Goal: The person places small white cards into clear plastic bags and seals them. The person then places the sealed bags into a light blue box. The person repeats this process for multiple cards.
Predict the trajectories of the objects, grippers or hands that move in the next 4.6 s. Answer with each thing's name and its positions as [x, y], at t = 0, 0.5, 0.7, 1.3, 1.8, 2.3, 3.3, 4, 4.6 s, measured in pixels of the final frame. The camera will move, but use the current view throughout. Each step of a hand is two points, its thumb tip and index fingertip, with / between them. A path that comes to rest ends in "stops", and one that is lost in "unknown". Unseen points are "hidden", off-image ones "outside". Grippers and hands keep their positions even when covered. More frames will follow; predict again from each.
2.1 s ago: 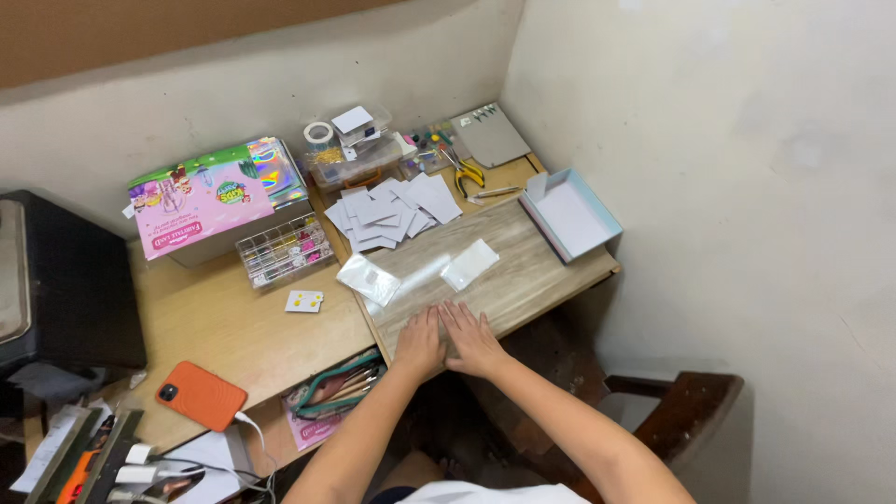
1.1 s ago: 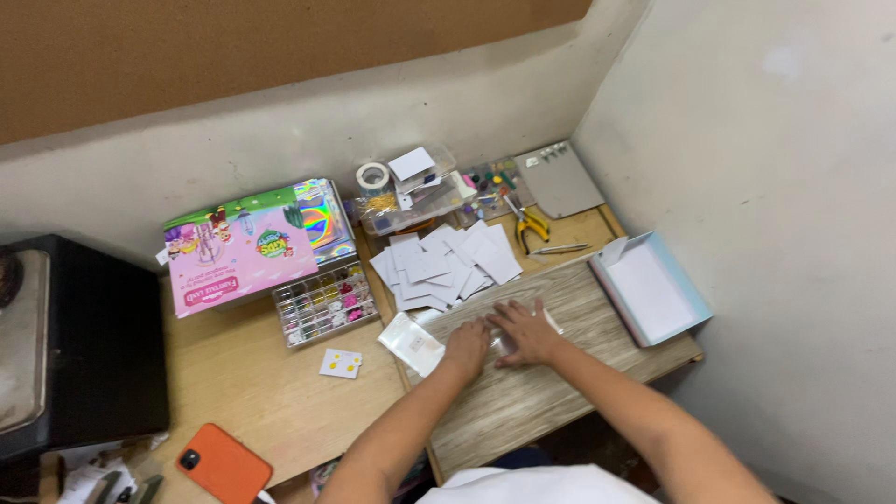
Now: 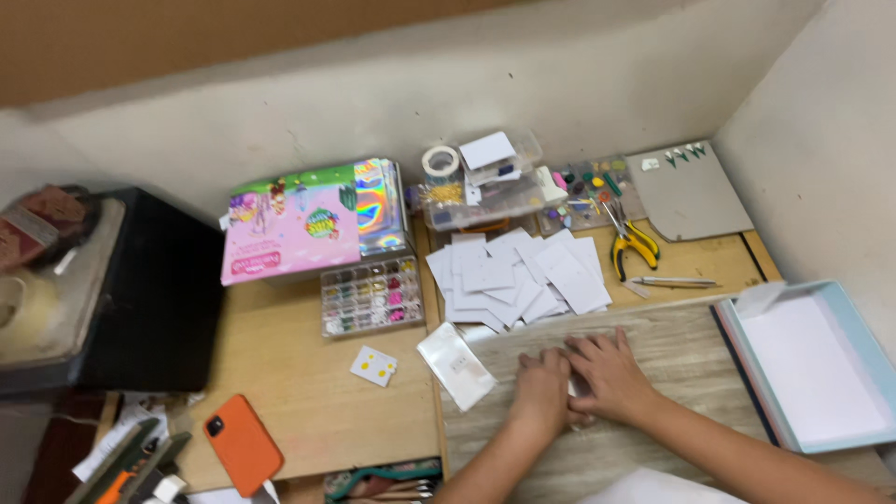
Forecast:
stack of clear plastic bags: [577, 381] [574, 382] [574, 359] [622, 365] [614, 306] [582, 284] [585, 281] [587, 283] [576, 280]
left hand: [587, 421]/[556, 358] [588, 379]/[554, 344] [601, 341]/[564, 316] [625, 418]/[609, 350] [613, 344]/[610, 292] [581, 311]/[575, 273] [578, 304]/[579, 272] [577, 304]/[580, 273] [570, 299]/[574, 269]
right hand: [566, 402]/[559, 351] [581, 360]/[571, 340] [582, 343]/[571, 322] [637, 387]/[630, 345] [633, 332]/[639, 288] [595, 306]/[603, 265] [596, 303]/[604, 262] [596, 306]/[604, 264] [585, 299]/[584, 257]

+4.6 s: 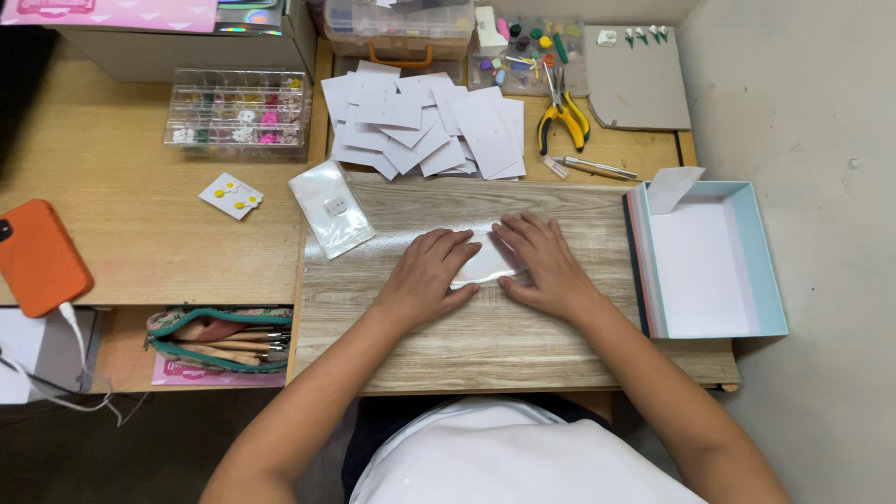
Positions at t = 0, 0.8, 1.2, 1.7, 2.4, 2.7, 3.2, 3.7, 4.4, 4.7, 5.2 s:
stack of clear plastic bags: [484, 259] [487, 256] [484, 261] [486, 265] [482, 258] [485, 251] [489, 256] [483, 249] [449, 262] [442, 258] [460, 259]
left hand: [476, 287]/[478, 246] [477, 280]/[474, 231] [476, 288]/[473, 239] [475, 287]/[470, 246] [475, 281]/[471, 238] [473, 276]/[470, 228] [471, 277]/[468, 229] [473, 270]/[469, 241] [431, 276]/[431, 262] [427, 269]/[416, 240] [428, 275]/[420, 239]
right hand: [498, 283]/[493, 227] [493, 280]/[487, 225] [489, 284]/[485, 233] [489, 284]/[489, 233] [483, 280]/[482, 226] [483, 277]/[481, 220] [488, 282]/[491, 230] [485, 278]/[490, 234] [472, 268]/[473, 261] [462, 268]/[460, 256] [484, 264]/[501, 221]

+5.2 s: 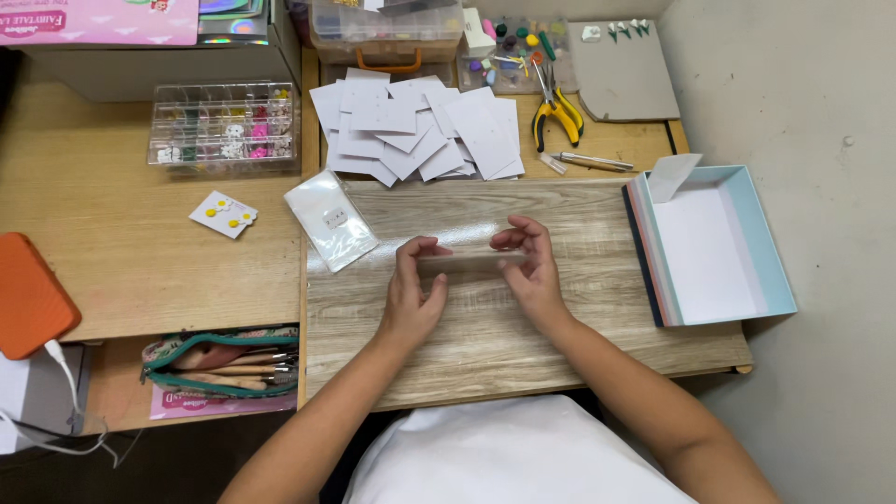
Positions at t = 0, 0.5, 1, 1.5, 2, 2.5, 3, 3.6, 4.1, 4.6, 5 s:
stack of clear plastic bags: [472, 258] [477, 256] [479, 249] [480, 252] [478, 254] [478, 261] [437, 255] [420, 252] [423, 256] [422, 249] [422, 247]
single clear plastic bag: hidden hidden hidden hidden hidden hidden [465, 254] [460, 257] [479, 243] stops
left hand: [441, 276]/[431, 240] [435, 266]/[443, 241] [443, 264]/[459, 246] [450, 264]/[461, 247] [437, 268]/[452, 243] [466, 287]/[465, 255] [458, 252]/[469, 251] [436, 238]/[439, 241] [420, 253]/[408, 239] [414, 242]/[397, 210] [417, 239]/[397, 198]
right hand: [496, 260]/[510, 216] [500, 262]/[508, 222] [498, 257]/[503, 221] [496, 256]/[504, 221] [501, 261]/[508, 223] [496, 247]/[496, 216] [483, 243]/[496, 217] [456, 249]/[456, 243] [495, 235]/[489, 230] stops

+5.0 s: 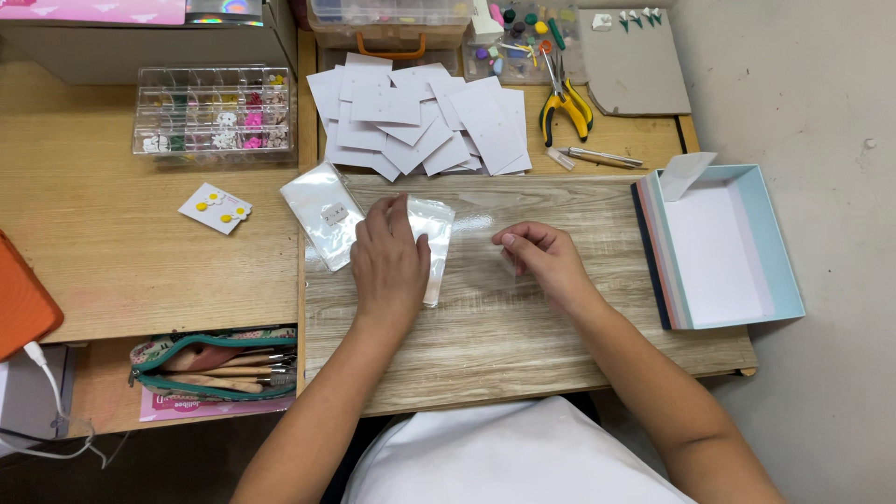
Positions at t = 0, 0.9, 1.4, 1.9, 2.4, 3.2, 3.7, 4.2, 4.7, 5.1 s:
stack of clear plastic bags: [427, 249] [421, 230] stops
single clear plastic bag: [484, 252] [466, 264] [463, 265] [465, 266] [463, 269] [464, 258] stops
thin clear adhesive backing strip: hidden hidden hidden hidden hidden [508, 214] [517, 208] [528, 206] [547, 209] [543, 213]
left hand: [422, 241]/[402, 198] [461, 251]/[463, 236] [465, 257]/[468, 237] [465, 258]/[466, 236] [461, 250]/[468, 242] [443, 235]/[451, 226] [441, 233]/[447, 225] [436, 232]/[442, 219] stops
right hand: [504, 238]/[496, 237] [480, 240]/[484, 219] [464, 239]/[466, 221] [463, 239]/[468, 233] [472, 233]/[477, 233] [526, 197]/[526, 201] [539, 195]/[539, 198] [549, 190]/[549, 194] [556, 196]/[555, 189] [566, 204]/[560, 180]

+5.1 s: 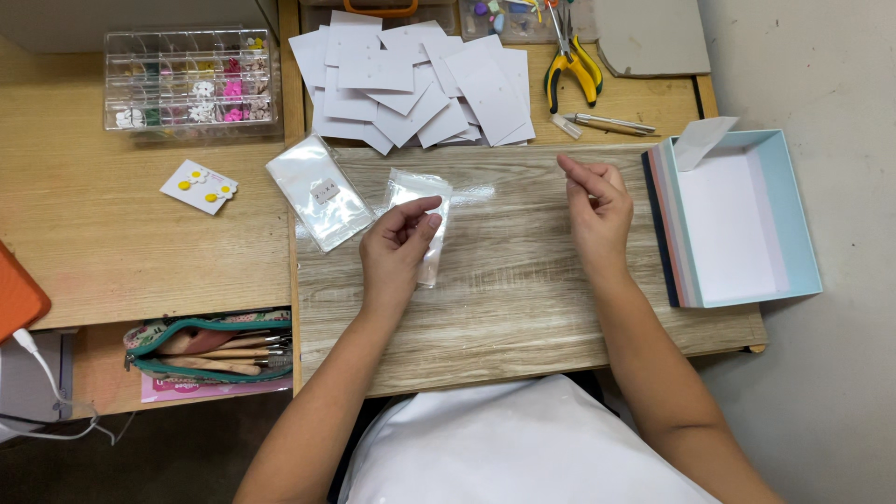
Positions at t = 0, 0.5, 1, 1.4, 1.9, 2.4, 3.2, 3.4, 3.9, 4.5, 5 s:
single clear plastic bag: [456, 238] [456, 238] [457, 241] [457, 240] [458, 240] [473, 248] [477, 258] [490, 272] [473, 281] stops
left hand: [438, 218]/[435, 201] [442, 219]/[438, 202] [443, 222]/[440, 205] [448, 224]/[444, 208] [452, 228]/[440, 200] [465, 242]/[441, 199] [484, 260]/[475, 236] [492, 269]/[487, 259] [510, 316]/[491, 223] [486, 303]/[487, 251] [482, 308]/[486, 245]
right hand: [571, 181]/[565, 155] [529, 196]/[580, 155] [546, 201]/[566, 153] [517, 217]/[549, 157] [512, 223]/[505, 213] [483, 254]/[488, 225] [493, 263]/[494, 249] [498, 273]/[505, 259] [491, 280]/[490, 275] [489, 293]/[479, 286] [488, 302]/[462, 289]

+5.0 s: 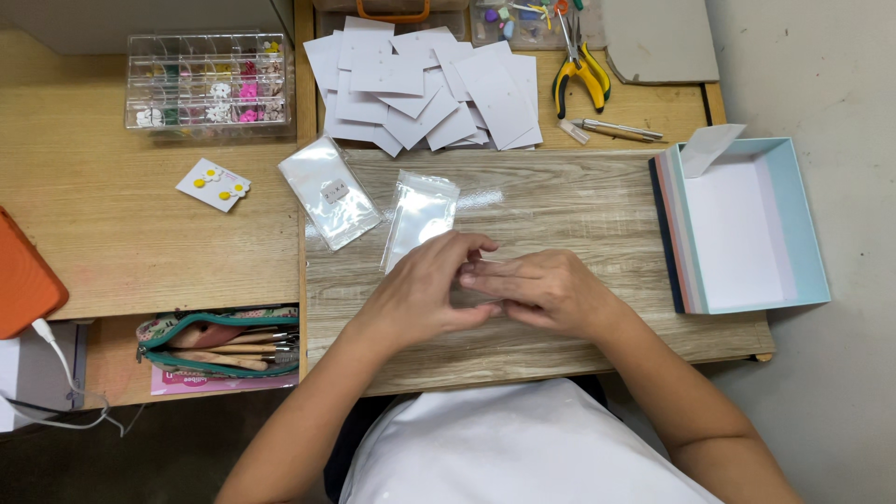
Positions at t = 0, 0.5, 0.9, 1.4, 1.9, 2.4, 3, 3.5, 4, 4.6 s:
single clear plastic bag: [473, 284] [466, 284] [474, 268] [471, 259] [462, 259] [465, 189] [462, 137] [459, 140] stops
left hand: [486, 307]/[490, 245] [478, 297]/[476, 255] [476, 287]/[471, 247] [466, 283]/[459, 243] [460, 283]/[452, 242] [460, 214]/[454, 172] [457, 156]/[452, 115] [456, 159]/[450, 120] stops
right hand: [492, 301]/[466, 288] [505, 299]/[480, 288] [528, 262]/[507, 256] [499, 259]/[491, 247] [484, 272]/[478, 254] [482, 196]/[482, 171] [485, 123]/[497, 65] [482, 125]/[493, 76] [478, 118]/[498, 72] [484, 119]/[497, 55]

